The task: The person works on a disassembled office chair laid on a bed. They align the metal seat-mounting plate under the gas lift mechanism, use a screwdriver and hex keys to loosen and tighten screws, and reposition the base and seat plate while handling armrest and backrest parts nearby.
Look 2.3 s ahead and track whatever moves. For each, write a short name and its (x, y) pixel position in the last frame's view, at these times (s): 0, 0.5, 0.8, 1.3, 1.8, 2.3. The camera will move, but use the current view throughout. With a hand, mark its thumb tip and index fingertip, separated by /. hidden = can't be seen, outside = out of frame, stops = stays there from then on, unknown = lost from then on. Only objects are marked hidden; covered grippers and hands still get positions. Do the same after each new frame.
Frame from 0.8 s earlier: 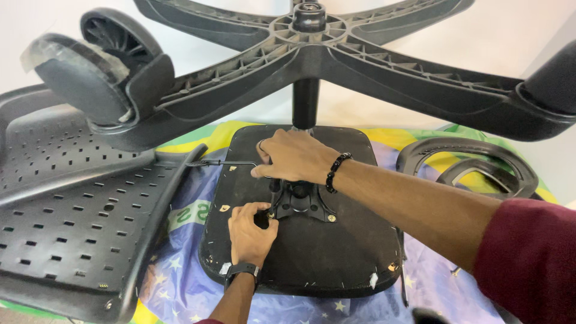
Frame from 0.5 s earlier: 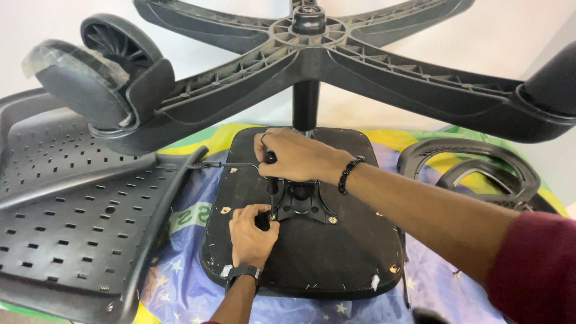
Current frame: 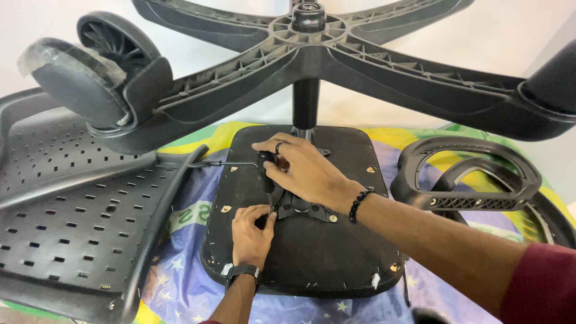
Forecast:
right hand: (265, 167)/(253, 147) (272, 164)/(261, 146) (268, 164)/(266, 145) (265, 167)/(253, 144) (263, 172)/(254, 143) (268, 165)/(251, 138)

